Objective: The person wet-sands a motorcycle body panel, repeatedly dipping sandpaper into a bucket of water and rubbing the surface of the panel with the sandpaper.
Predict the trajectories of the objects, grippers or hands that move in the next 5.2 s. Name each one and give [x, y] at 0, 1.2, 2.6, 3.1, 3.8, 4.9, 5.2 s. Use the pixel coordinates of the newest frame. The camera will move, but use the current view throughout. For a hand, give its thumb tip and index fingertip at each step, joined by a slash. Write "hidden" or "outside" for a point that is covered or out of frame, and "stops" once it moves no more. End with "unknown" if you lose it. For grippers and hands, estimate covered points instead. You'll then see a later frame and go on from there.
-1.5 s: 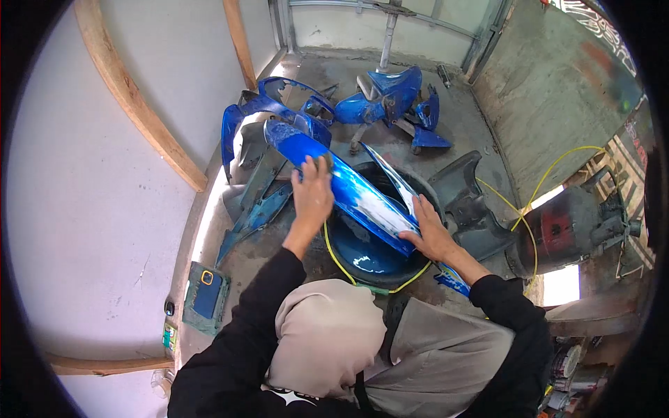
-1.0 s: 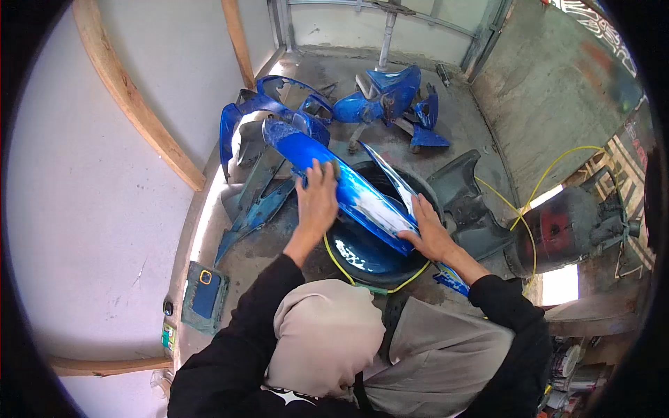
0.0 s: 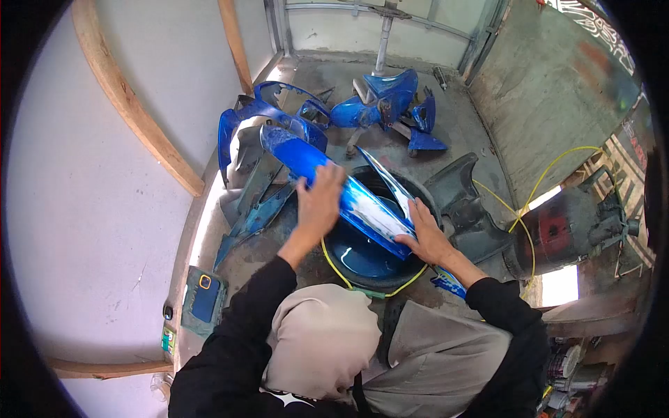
small folded piece of sandpaper: [339, 172] [312, 151] [326, 163] [311, 145] [334, 171] [329, 163] [380, 216]
left hand: [336, 189]/[339, 166] [307, 163]/[309, 144] [320, 174]/[327, 157] [306, 154]/[308, 142] [330, 185]/[334, 164] [322, 178]/[330, 160] [363, 223]/[382, 207]

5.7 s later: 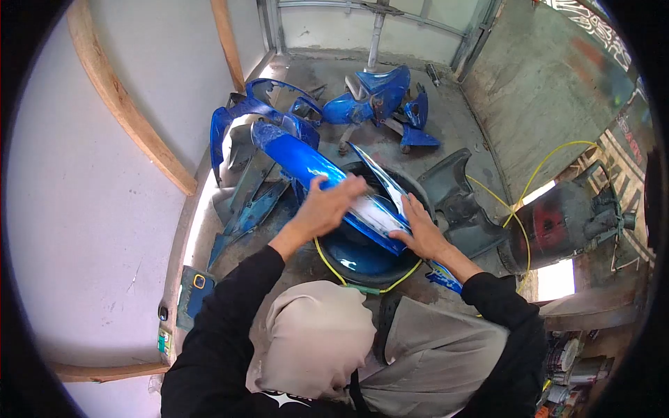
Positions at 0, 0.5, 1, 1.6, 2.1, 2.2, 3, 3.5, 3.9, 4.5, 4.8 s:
small folded piece of sandpaper: [365, 190] [374, 199] [367, 191] [355, 181] [354, 176] [353, 177] [359, 190] [331, 165] [325, 163] [360, 191] [327, 160]
left hand: [348, 201]/[363, 184] [356, 212]/[373, 193] [353, 206]/[367, 186] [345, 194]/[357, 175] [344, 193]/[359, 173] [348, 196]/[362, 177] [344, 202]/[360, 184] [337, 180]/[346, 162] [327, 175]/[336, 158] [349, 208]/[363, 188] [326, 176]/[335, 157]

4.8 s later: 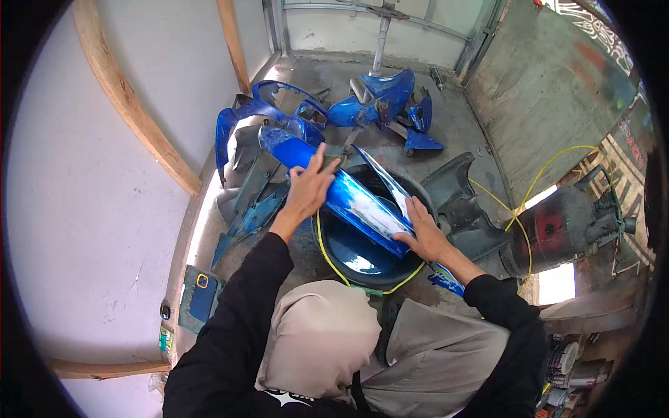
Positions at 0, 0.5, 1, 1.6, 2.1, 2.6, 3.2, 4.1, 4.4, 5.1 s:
small folded piece of sandpaper: [332, 163] [364, 182] [372, 204] [348, 175] [323, 174] [319, 172] [345, 195] [332, 182] [289, 146] [308, 161]
left hand: [332, 179]/[340, 159] [355, 195]/[365, 176] [359, 219]/[374, 203] [337, 188]/[348, 169] [328, 195]/[335, 173] [321, 183]/[321, 163] [347, 210]/[349, 189] [334, 195]/[334, 175] [295, 152]/[293, 143] [311, 171]/[308, 154]

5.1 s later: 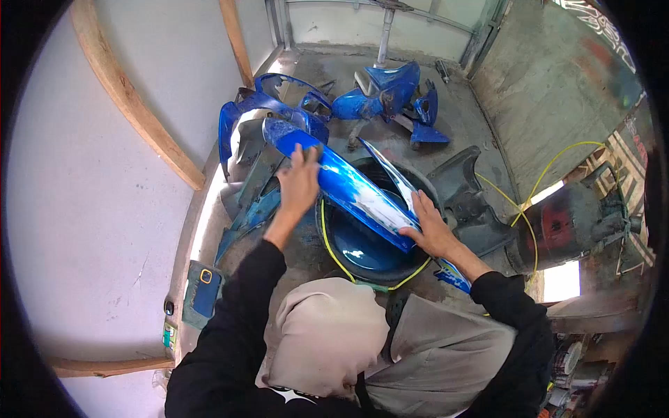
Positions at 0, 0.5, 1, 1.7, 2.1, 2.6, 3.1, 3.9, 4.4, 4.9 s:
small folded piece of sandpaper: [311, 154] [294, 138] [306, 149] [352, 188] [318, 155] [298, 145] [306, 144] [343, 174] [348, 180] [348, 180]
left hand: [315, 164]/[312, 146] [298, 145]/[295, 132] [310, 160]/[306, 144] [345, 197]/[347, 174] [323, 168]/[318, 149] [306, 157]/[301, 142] [310, 158]/[304, 142] [339, 186]/[335, 164] [342, 190]/[339, 169] [343, 192]/[340, 170]

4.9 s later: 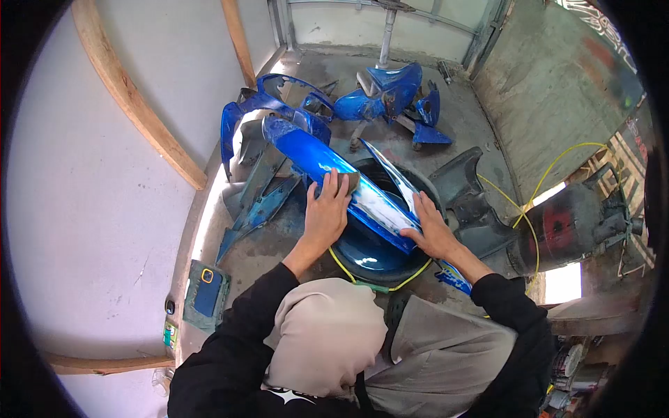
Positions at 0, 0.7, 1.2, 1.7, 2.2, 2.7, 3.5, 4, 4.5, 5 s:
small folded piece of sandpaper: [349, 181] [345, 172] [360, 180] [351, 169] [321, 141] [300, 134] [362, 173] [328, 152] [323, 151] [319, 151]
left hand: [344, 193]/[341, 170] [338, 184]/[339, 162] [352, 192]/[353, 169] [345, 182]/[347, 161] [322, 153]/[322, 138] [307, 142]/[305, 130] [348, 181]/[350, 162] [328, 164]/[330, 150] [322, 161]/[320, 143] [318, 159]/[318, 141]

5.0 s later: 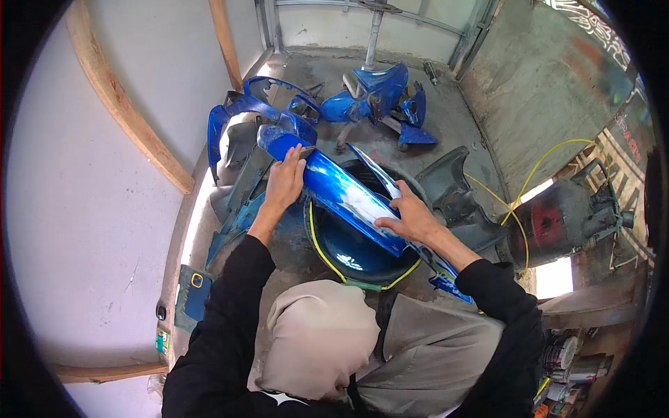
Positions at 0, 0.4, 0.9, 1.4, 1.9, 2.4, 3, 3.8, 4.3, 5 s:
long blue and white motorcycle panel: [346, 194] [346, 188] [361, 215] [359, 221] [359, 217] [373, 218] stops
small folded piece of sandpaper: [305, 153] [300, 138] [325, 171] [346, 184] [304, 173] [317, 170] [322, 162] [313, 162] [330, 168] [341, 174]
left hand: [304, 161]/[304, 144] [299, 148]/[300, 133] [322, 182]/[322, 165] [334, 197]/[336, 177] [301, 180]/[301, 161] [310, 177]/[311, 161] [332, 183]/[336, 165] [321, 176]/[324, 159] [326, 169]/[331, 155] [344, 188]/[344, 168]
right hand: [377, 222]/[393, 208] [383, 216]/[394, 205] [405, 241]/[416, 225] [400, 255]/[417, 240] [405, 246]/[416, 235] [424, 254]/[431, 241] [409, 249]/[412, 230] stops

